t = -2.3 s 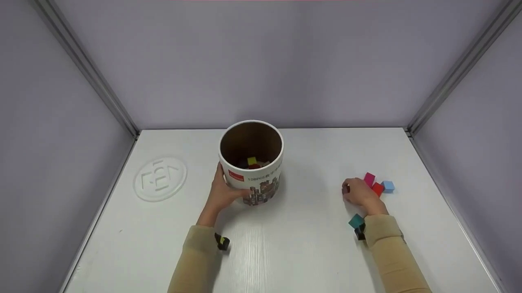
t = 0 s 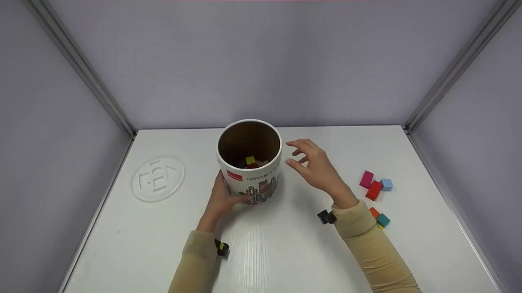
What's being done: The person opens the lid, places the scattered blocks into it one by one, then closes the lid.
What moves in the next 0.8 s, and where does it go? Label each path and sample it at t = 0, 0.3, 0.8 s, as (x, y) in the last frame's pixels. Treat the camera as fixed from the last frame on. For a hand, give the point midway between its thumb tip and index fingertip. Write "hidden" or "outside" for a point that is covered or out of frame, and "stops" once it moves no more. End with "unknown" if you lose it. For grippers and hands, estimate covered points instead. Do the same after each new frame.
right hand: (285, 153) (309, 161) (336, 183)

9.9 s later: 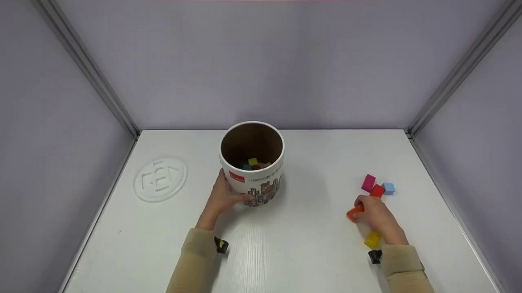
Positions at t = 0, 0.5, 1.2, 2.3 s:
orange rectangular block: (356, 212) (338, 194) (313, 162) (275, 141)
right hand: (352, 212) (336, 194) (313, 160) (275, 143)

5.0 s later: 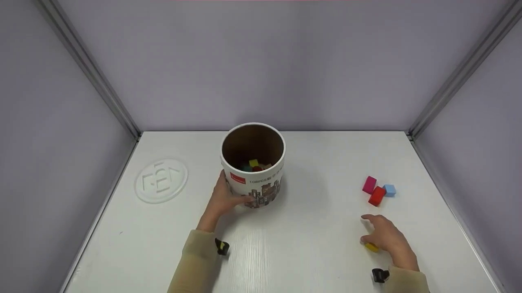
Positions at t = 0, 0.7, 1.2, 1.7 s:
yellow rectangular block: (372, 246) (370, 237) (369, 227) (351, 206)
right hand: (360, 229) (363, 236) (362, 229) (345, 206)

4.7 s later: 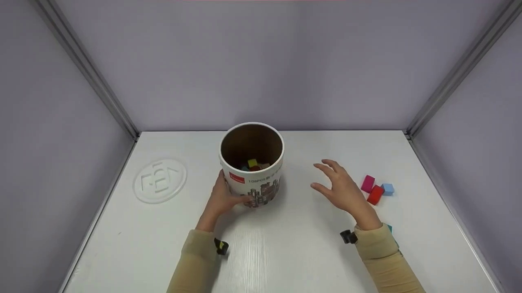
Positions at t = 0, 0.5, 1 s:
right hand: (313, 175) (339, 191) (363, 212)

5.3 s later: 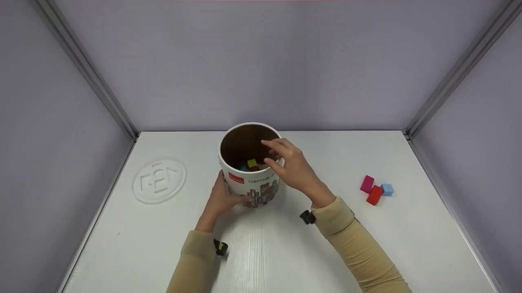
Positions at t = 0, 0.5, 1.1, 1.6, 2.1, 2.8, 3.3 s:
red rectangular block: (374, 195) (374, 195) (374, 195) hidden hidden (360, 204) (359, 205)
right hand: (262, 151) (292, 158) (331, 175) (355, 189) (357, 195) (358, 202) (357, 207)

